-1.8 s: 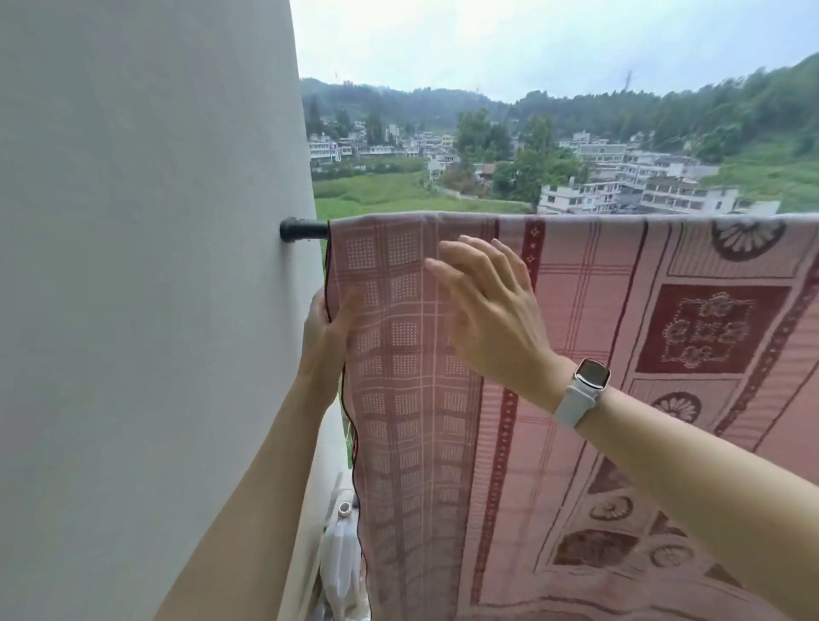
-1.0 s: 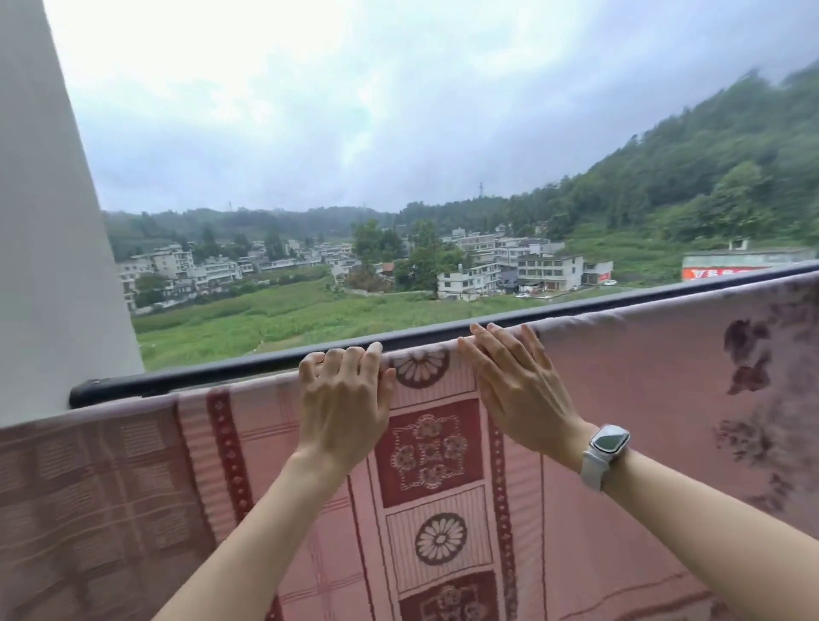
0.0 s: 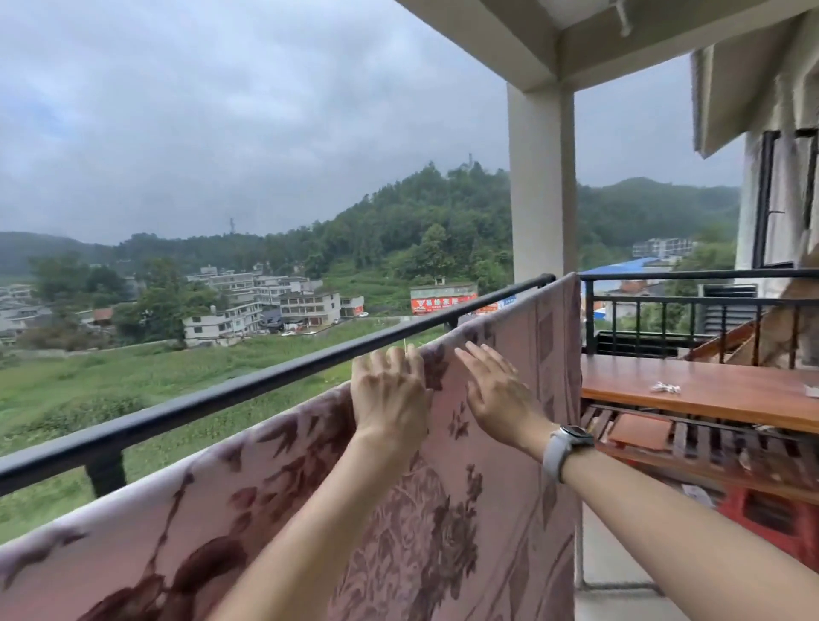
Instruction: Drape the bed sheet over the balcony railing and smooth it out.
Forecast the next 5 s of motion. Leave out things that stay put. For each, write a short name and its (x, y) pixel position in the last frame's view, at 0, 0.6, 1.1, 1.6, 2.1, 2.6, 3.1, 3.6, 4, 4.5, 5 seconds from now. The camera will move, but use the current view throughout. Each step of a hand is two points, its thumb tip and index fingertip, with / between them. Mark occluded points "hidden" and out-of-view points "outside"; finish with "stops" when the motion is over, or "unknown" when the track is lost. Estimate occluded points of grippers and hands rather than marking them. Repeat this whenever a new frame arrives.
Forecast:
pink patterned bed sheet: (409, 493) (563, 347) (585, 306) (588, 291) (605, 313) (585, 329) (594, 320) (577, 329) (566, 329) (568, 330) (571, 335)
left hand: (432, 377)/(412, 336) (540, 310)/(533, 293) (573, 284)/(563, 277) (582, 272)/(572, 271) (584, 283)/(578, 276) (580, 317)/(577, 322) (588, 317)/(592, 318) (580, 347)/(579, 351) (590, 355)/(587, 357) (606, 360)/(595, 357) (609, 388)/(612, 393)
right hand: (471, 377)/(458, 344) (596, 333)/(584, 317) (599, 300)/(591, 296) (575, 297)/(575, 299) (580, 304)/(582, 303) (565, 328)/(556, 327) (562, 319)/(566, 322) (576, 355)/(570, 354) (550, 340)/(548, 343) (546, 336)/(543, 341) (551, 352)/(555, 354)

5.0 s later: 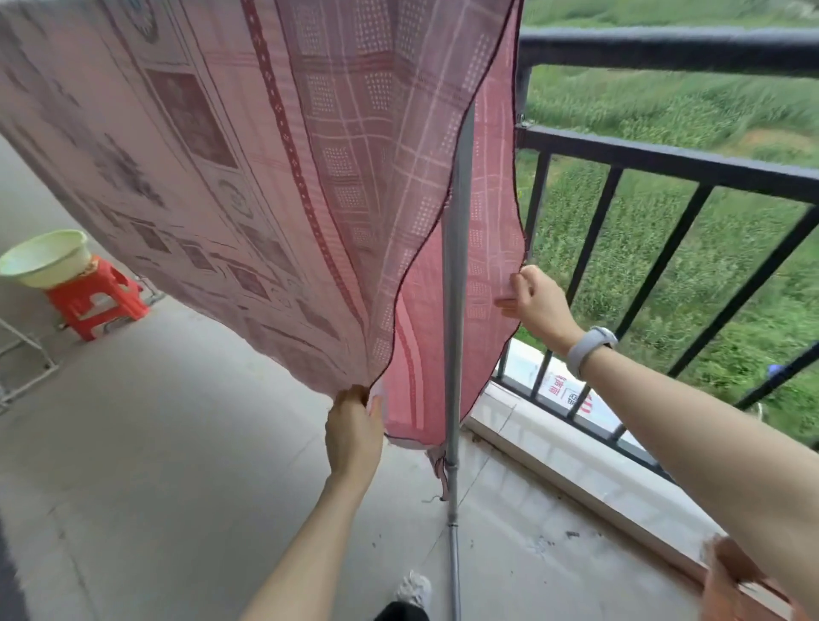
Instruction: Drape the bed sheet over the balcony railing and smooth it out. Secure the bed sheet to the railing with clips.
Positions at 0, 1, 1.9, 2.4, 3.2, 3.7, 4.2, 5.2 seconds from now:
pink patterned bed sheet: (269, 173) (293, 213) (360, 269) (360, 269) (360, 269) (360, 269) (278, 199) (279, 184)
pale plastic clip: hidden hidden hidden outside (743, 532) (548, 230) (538, 229) (550, 259)
left hand: (371, 394)/(366, 403) (371, 424)/(369, 430) (542, 477)/(542, 446) outside (652, 473)/(674, 444) (463, 251)/(430, 227) (483, 212)/(484, 219) (494, 199)/(476, 244)
right hand: (513, 276)/(508, 289) (561, 270)/(547, 273) (600, 469)/(586, 445) outside (732, 532)/(748, 511) (522, 219)/(537, 189) (498, 223)/(507, 227) (538, 261)/(550, 243)

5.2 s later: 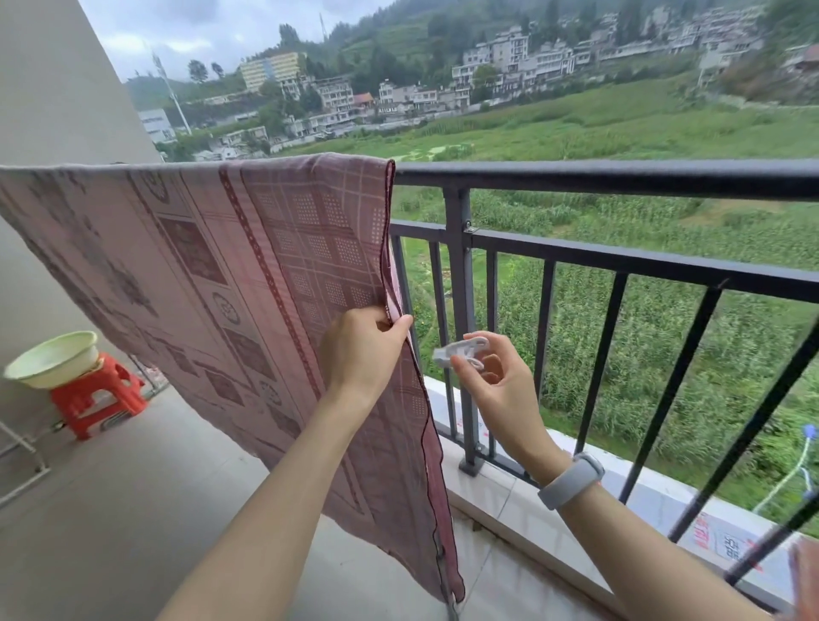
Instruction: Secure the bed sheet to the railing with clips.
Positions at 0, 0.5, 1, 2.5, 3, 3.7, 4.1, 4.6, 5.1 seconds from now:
pink patterned bed sheet: (243, 307) (243, 308) (238, 313) (238, 313) (238, 313) (361, 378) (362, 370) (366, 373) (355, 375)
pale plastic clip: (461, 353) (431, 351) (423, 357) stops
pale plastic clip: hidden hidden hidden outside outside hidden hidden (471, 533) (463, 520)
left hand: (407, 310)/(386, 350) (405, 309)/(389, 345) (400, 372)/(394, 356) outside (460, 573)/(459, 553) (427, 491)/(429, 505) (449, 487)/(437, 487) (439, 479)/(436, 497) (441, 481)/(438, 502)
right hand: (450, 355)/(460, 340) (436, 355)/(439, 341) (438, 394)/(454, 360) outside outside/(554, 618) (446, 488)/(449, 497) (442, 504)/(438, 513) (483, 523)/(485, 514) (473, 529)/(480, 520)

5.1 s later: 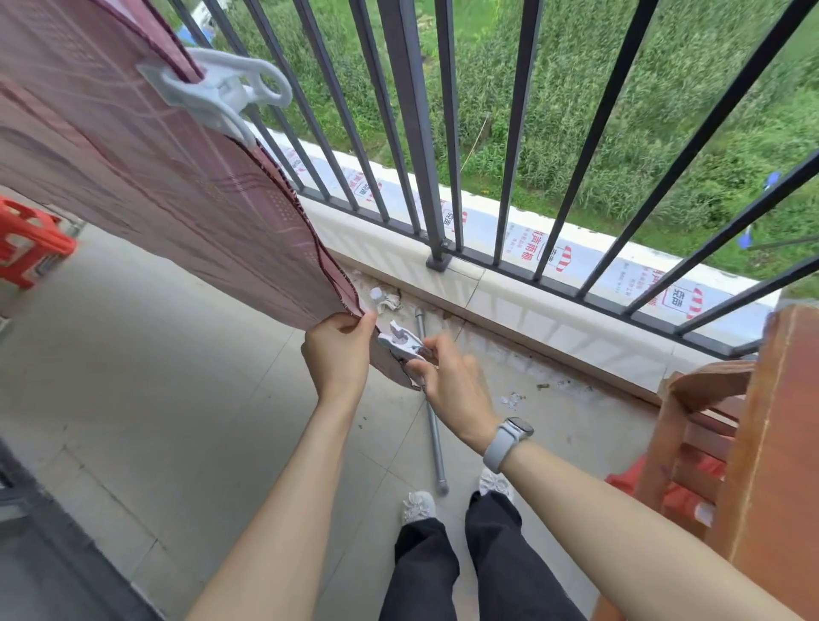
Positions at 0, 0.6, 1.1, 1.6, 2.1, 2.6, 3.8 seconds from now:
pink patterned bed sheet: (147, 166) (151, 179) (325, 338) stops
pale plastic clip: outside outside outside outside (610, 592) (80, 377) outside
left hand: (367, 308)/(367, 333) (365, 328)/(369, 321) (556, 560)/(567, 514) outside (519, 525)/(530, 485) outside outside
right hand: (415, 355)/(424, 342) (395, 360)/(416, 316) (605, 615)/(615, 580) outside (608, 589)/(617, 570) (65, 383)/(82, 366) outside

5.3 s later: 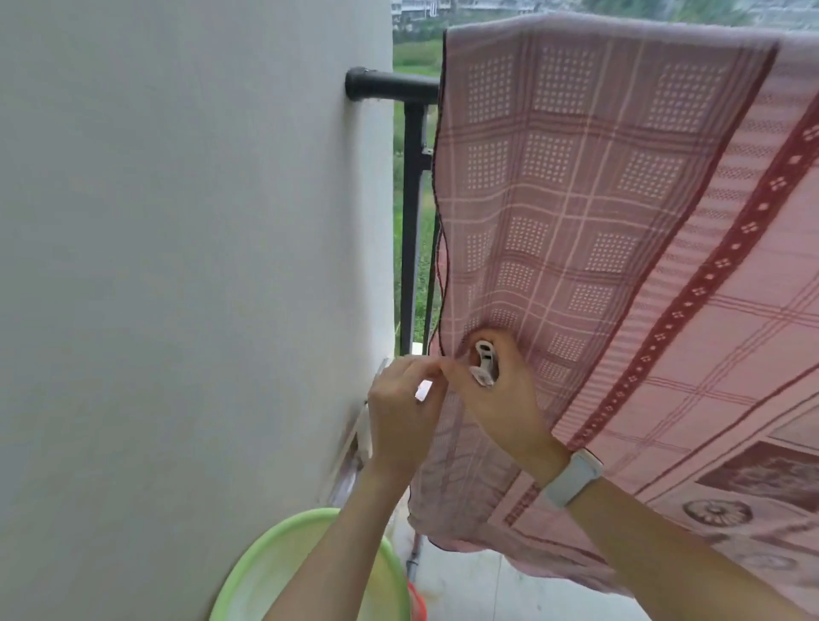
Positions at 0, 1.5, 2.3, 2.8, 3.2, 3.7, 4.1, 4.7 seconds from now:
pink patterned bed sheet: (627, 282) (618, 283) (626, 340) (635, 355) (633, 361) (651, 290) stops
pale plastic clip: (484, 364) (467, 396) (439, 287) (403, 274) (423, 284) (423, 279) hidden hidden
left hand: (443, 368)/(446, 363) (442, 311)/(443, 308) (422, 303)/(432, 321) (414, 313)/(416, 314) (415, 312)/(417, 313) (500, 386)/(478, 349) outside outside
right hand: (440, 356)/(465, 351) (447, 381)/(429, 333) (420, 309)/(426, 274) (378, 268)/(378, 243) (400, 286)/(419, 249) (587, 382)/(569, 344) outside unknown

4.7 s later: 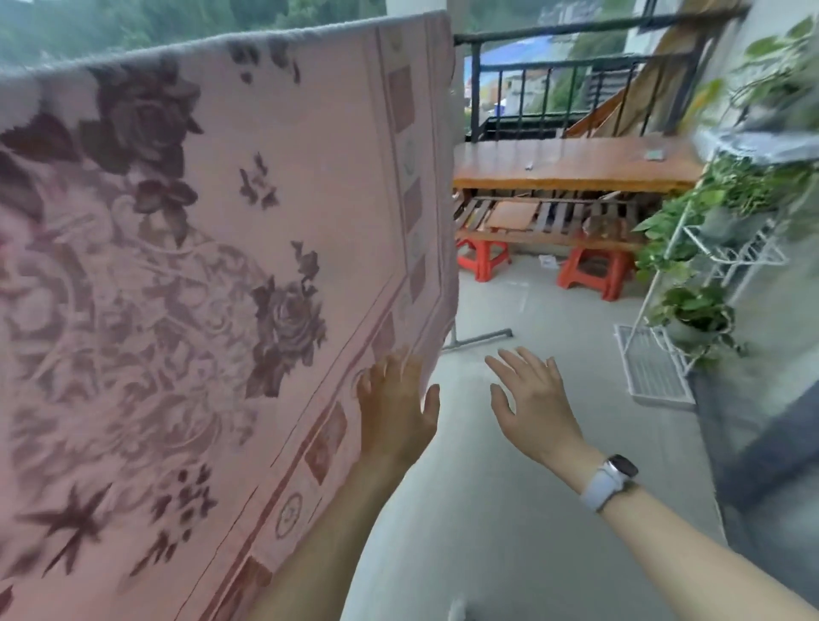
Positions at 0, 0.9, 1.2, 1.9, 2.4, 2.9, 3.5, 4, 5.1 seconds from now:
pale plastic clip: (529, 166) (529, 166) (529, 166) (529, 166) (517, 164) (486, 174) (514, 245) (430, 385) hidden
left hand: (433, 386)/(421, 359) (561, 163)/(558, 155) (531, 150)/(526, 145) (519, 167)/(509, 166) (512, 168)/(502, 169) (491, 183)/(478, 185) (564, 258)/(563, 265) (564, 425)/(576, 462) unknown
right hand: (496, 385)/(490, 367) (607, 158)/(601, 160) (568, 149)/(563, 150) (532, 157)/(535, 163) (519, 162)/(520, 164) (493, 175)/(492, 174) (517, 240)/(513, 246) (432, 373)/(428, 386) unknown

